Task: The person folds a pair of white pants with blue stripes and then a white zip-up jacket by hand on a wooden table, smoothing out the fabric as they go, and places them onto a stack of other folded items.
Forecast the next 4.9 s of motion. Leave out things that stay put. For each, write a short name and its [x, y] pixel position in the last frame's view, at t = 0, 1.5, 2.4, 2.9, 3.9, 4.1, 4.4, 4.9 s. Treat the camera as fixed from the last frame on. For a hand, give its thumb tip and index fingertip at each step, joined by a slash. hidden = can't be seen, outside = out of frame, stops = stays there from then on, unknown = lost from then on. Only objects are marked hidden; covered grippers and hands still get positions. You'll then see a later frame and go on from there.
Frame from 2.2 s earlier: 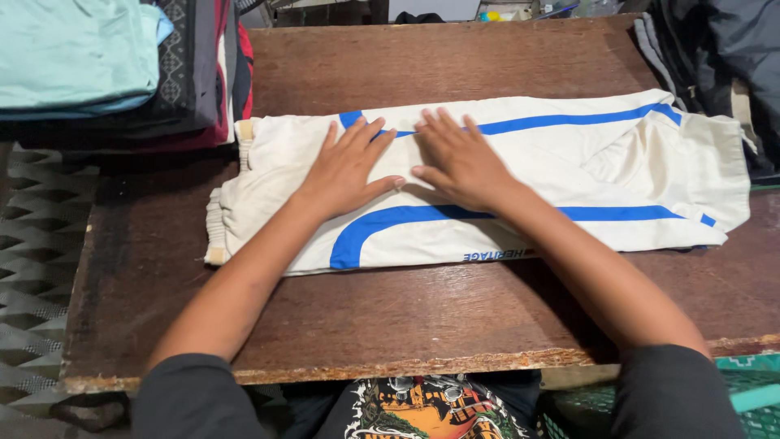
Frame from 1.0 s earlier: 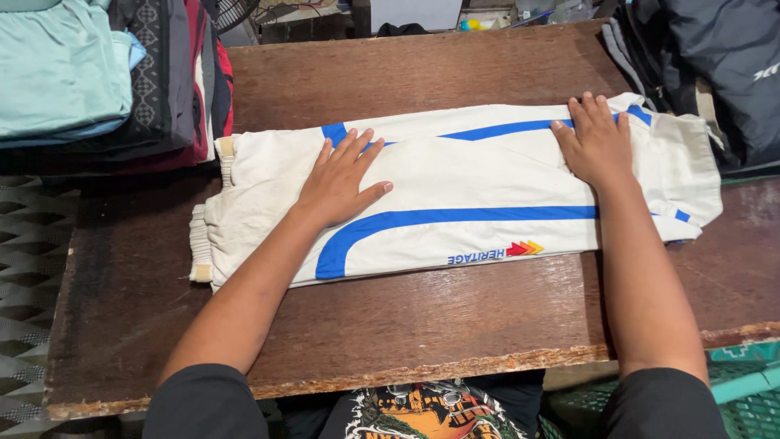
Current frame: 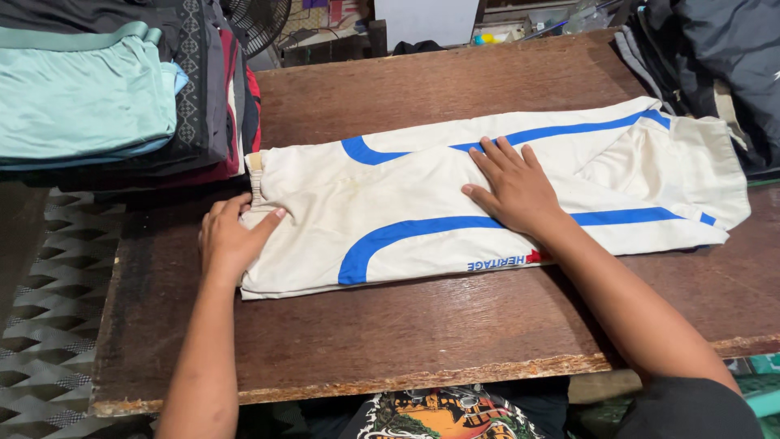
white zip-up jacket with blue stripes: [487, 205] [484, 202] [542, 182] [575, 171] [593, 176] [593, 176] [579, 178] [504, 172]
left hand: [283, 216]/[246, 198] [275, 215]/[256, 193] [570, 79]/[539, 54] [646, 97]/[636, 79] [564, 210]/[555, 145] [532, 145]/[524, 110] [481, 116]/[485, 103] [413, 141]/[408, 123]
right hand: [467, 185]/[479, 145] [464, 188]/[475, 148] [763, 66]/[689, 83] [655, 147]/[658, 136] [635, 161]/[657, 122] [631, 164]/[647, 130] [627, 166]/[641, 131] [533, 154]/[545, 120]

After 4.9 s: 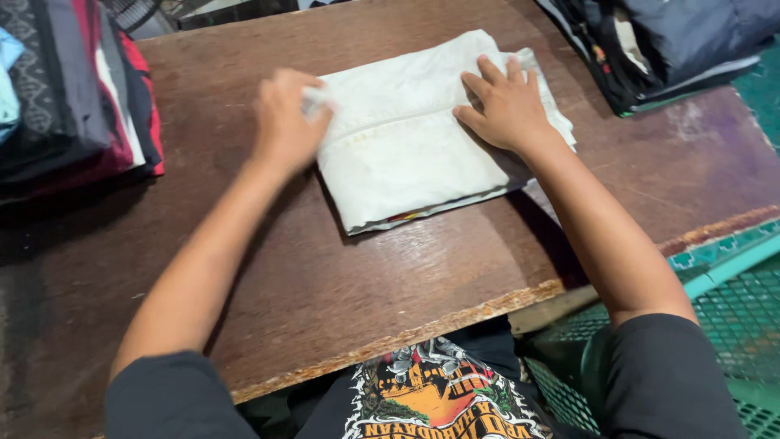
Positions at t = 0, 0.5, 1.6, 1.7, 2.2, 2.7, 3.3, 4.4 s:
white zip-up jacket with blue stripes: [433, 132] [415, 134] [383, 140] [364, 155] [349, 214] stops
left hand: [331, 112]/[321, 93] [383, 231]/[391, 177] [263, 181]/[275, 157] [237, 149]/[243, 140] [321, 109]/[311, 79] [304, 115]/[279, 90] [325, 128]/[307, 95] [363, 262]/[331, 192]
right hand: [457, 109]/[465, 72] [424, 85]/[428, 57] [433, 109]/[450, 83] [436, 135]/[463, 120] [352, 108]/[343, 80] [356, 97]/[365, 67] [357, 103]/[360, 70] [398, 225]/[392, 164]

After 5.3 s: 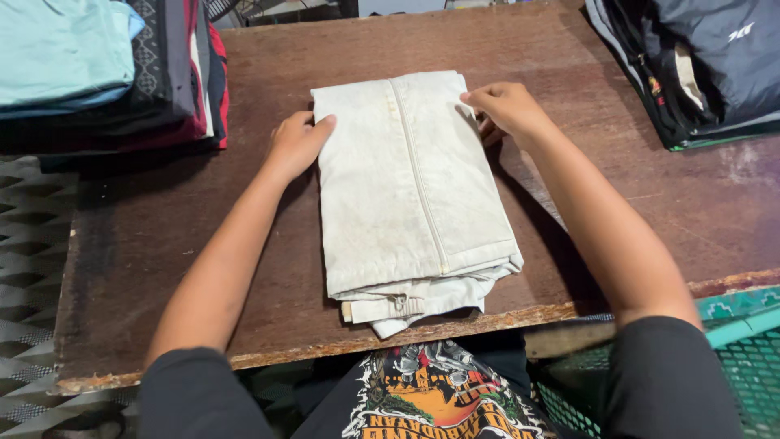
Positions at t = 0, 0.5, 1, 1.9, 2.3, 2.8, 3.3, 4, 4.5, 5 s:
white zip-up jacket with blue stripes: [412, 198] [413, 208] outside [382, 157] [375, 148] stops
left hand: [332, 119]/[317, 118] [343, 120]/[334, 125] outside [325, 108]/[308, 81] [387, 119]/[362, 72] [389, 100]/[407, 69] [400, 92]/[406, 72] [403, 91]/[408, 68] [404, 89]/[409, 65] [404, 100]/[409, 63]
right hand: [465, 97]/[470, 104] [451, 106]/[461, 114] outside [459, 102]/[449, 85] [396, 109]/[402, 69] [402, 106]/[421, 63] [416, 208]/[439, 156] [398, 281]/[381, 220] [392, 236]/[376, 184] [439, 274]/[427, 256]

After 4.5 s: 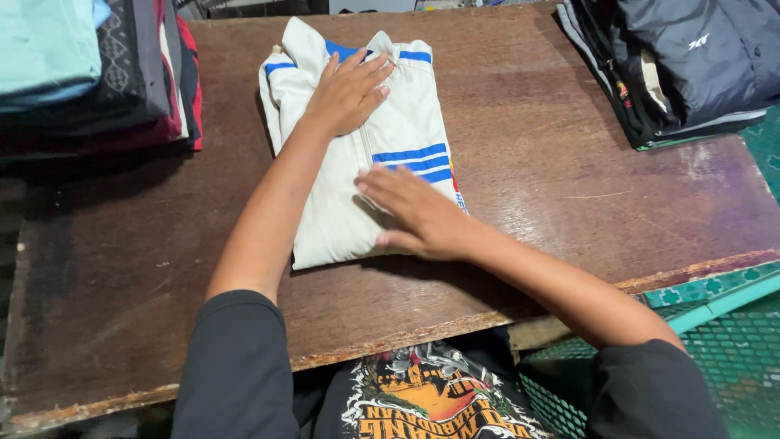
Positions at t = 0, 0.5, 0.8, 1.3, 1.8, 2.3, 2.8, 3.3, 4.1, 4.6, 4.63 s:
left hand: [386, 91]/[391, 66] [388, 103]/[392, 66] [379, 210]/[360, 168] [381, 245]/[363, 191] [354, 142]/[336, 113] [324, 142]/[291, 104] [293, 131]/[268, 93] [330, 235]/[307, 176] [304, 207]/[284, 155] [328, 134]/[309, 97] [320, 135]/[299, 98]
right hand: [380, 244]/[362, 190] [431, 284]/[418, 265] [375, 113]/[354, 105] [284, 120]/[261, 90] [333, 41]/[308, 39] [426, 116]/[435, 74] [419, 118]/[426, 74] [429, 217]/[437, 156] [433, 191]/[433, 133] [386, 126]/[390, 84] [393, 126]/[398, 84]

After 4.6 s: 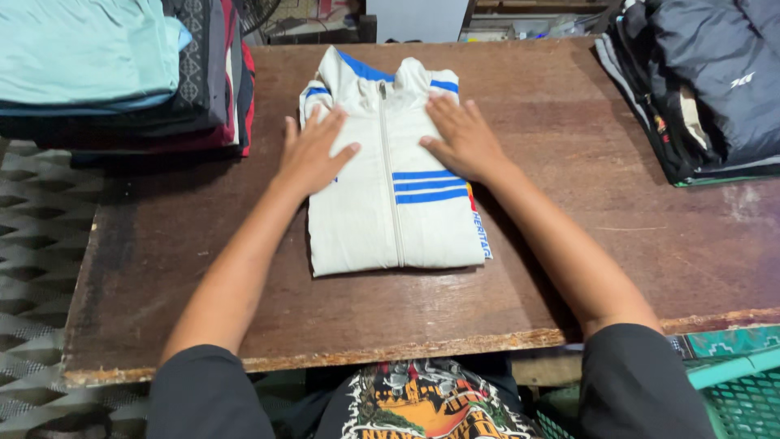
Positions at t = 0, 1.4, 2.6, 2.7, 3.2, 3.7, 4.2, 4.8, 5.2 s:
white zip-up jacket with blue stripes: [390, 165] [388, 168] [572, 197] [580, 199] [717, 82] [701, 38] [703, 46] [697, 45] [666, 69]
stack of dark folded clothes: [703, 88] [703, 88] [703, 88] [703, 88] [703, 88] [703, 88] [695, 130] [669, 133] [629, 166]
left hand: [354, 147]/[339, 114] [329, 168]/[310, 174] [503, 177]/[494, 165] [504, 180]/[502, 174] [583, 40]/[596, 18] [620, 29]/[605, 27] [604, 94]/[586, 98] [586, 107]/[576, 103] [526, 98]/[526, 97]
right hand: [423, 143]/[431, 105] [443, 169]/[475, 181] [629, 228]/[613, 222] [636, 230]/[621, 219] outside/[778, 82] outside outside [768, 119]/[745, 132] [740, 154]/[702, 160]

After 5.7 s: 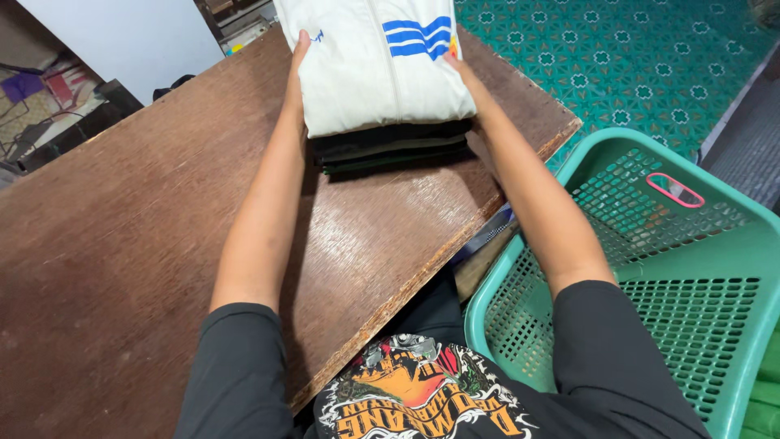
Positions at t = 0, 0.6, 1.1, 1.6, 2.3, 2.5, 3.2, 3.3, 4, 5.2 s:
white zip-up jacket with blue stripes: [375, 51] [384, 41] [384, 41] [384, 41] [385, 47] [383, 47] [268, 108] [248, 116] [34, 200] outside
stack of dark folded clothes: [390, 146] [399, 148] [399, 148] [399, 148] [404, 157] [404, 161] [318, 221] [302, 228] [143, 296] [60, 333]
left hand: [301, 33]/[335, 31] [298, 14]/outside [391, 32]/[374, 3] [350, 28]/[331, 6] [318, 76]/[333, 65] [316, 76]/[329, 67] [219, 139]/[246, 125] [203, 150]/[234, 136] outside/[44, 217] [66, 367]/[30, 362]
right hand: [452, 53]/[431, 56] [478, 20]/outside [410, 33]/[422, 5] [402, 20]/outside [456, 56]/[431, 62] [457, 64]/[431, 66] [363, 95]/[339, 84] [347, 100]/[323, 89] [181, 151]/[160, 142] [168, 286]/[145, 218]

